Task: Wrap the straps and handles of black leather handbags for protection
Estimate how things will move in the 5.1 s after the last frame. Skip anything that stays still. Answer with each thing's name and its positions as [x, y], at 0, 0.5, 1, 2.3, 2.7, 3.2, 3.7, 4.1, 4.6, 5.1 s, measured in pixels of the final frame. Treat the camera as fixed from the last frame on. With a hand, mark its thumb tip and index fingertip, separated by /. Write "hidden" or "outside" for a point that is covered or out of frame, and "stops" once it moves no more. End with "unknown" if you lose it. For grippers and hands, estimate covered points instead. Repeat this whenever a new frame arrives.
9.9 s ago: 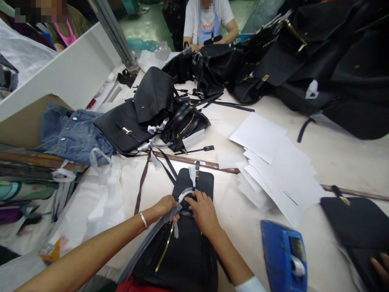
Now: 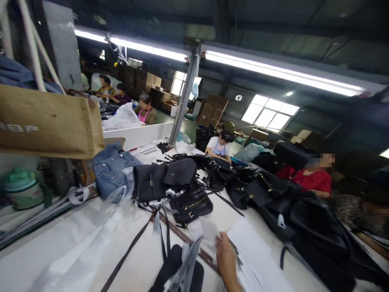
black leather backpack with wrapped straps: [179, 274] outside outside outside stops
small white wrapping sheet: [207, 231] outside outside outside outside outside outside outside outside outside
right hand: [220, 244]/[217, 237] outside outside outside outside outside outside outside outside unknown

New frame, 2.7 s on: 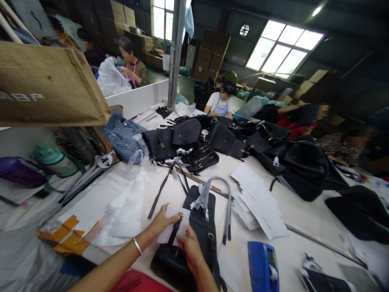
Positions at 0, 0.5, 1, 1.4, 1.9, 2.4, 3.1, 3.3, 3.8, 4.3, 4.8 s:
small white wrapping sheet: [174, 226] [175, 230] [174, 227] [179, 232] [185, 231] [187, 229] [189, 228] [189, 229] [184, 230] stops
left hand: [179, 217]/[176, 206] [182, 217]/[187, 215] [179, 217]/[184, 215] [186, 223]/[189, 216] [192, 223]/[193, 217] [191, 222]/[189, 217] [193, 218]/[190, 219] [195, 218]/[194, 218] [190, 220]/[194, 217] [188, 219]/[191, 219] [188, 218]/[190, 218]
right hand: [178, 238]/[177, 221] [184, 227]/[184, 215] [186, 213]/[186, 216] [187, 214]/[188, 213] [194, 218]/[191, 215] unknown

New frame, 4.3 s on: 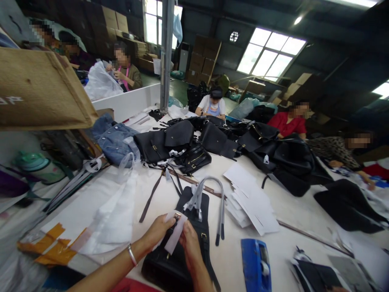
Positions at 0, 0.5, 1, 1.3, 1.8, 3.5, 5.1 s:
small white wrapping sheet: [174, 230] [175, 229] [174, 225] [174, 226] [179, 226] [183, 227] [180, 235]
left hand: [177, 219]/[181, 219] [177, 218]/[180, 218] [175, 217]/[175, 218] [178, 231]/[177, 220] [182, 230]/[182, 229] [166, 223]/[172, 214] [189, 237]/[184, 238]
right hand: [187, 223]/[180, 216] [185, 224]/[179, 216] [181, 218]/[177, 216] [181, 219]/[177, 222] [183, 221]/[181, 224] [170, 215]/[172, 209] outside

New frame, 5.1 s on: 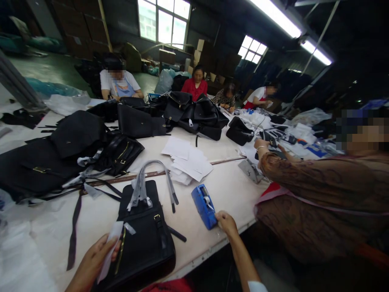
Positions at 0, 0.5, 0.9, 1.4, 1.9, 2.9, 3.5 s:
small white wrapping sheet: [111, 245] [112, 246] [107, 245] [103, 249] [97, 250] [100, 251] [97, 252]
left hand: [122, 238]/[120, 242] [121, 239]/[121, 240] [114, 236]/[117, 241] [112, 236]/[118, 238] [102, 238]/[110, 241] [107, 235]/[115, 238] [89, 251]/[106, 245]

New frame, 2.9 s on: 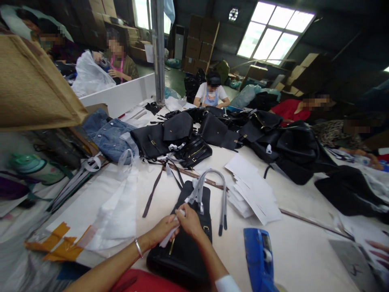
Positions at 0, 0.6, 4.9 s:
left hand: [181, 220]/[181, 225] [170, 223]/[177, 226] unknown
right hand: [178, 212]/[179, 213] [175, 228]/[176, 219] outside

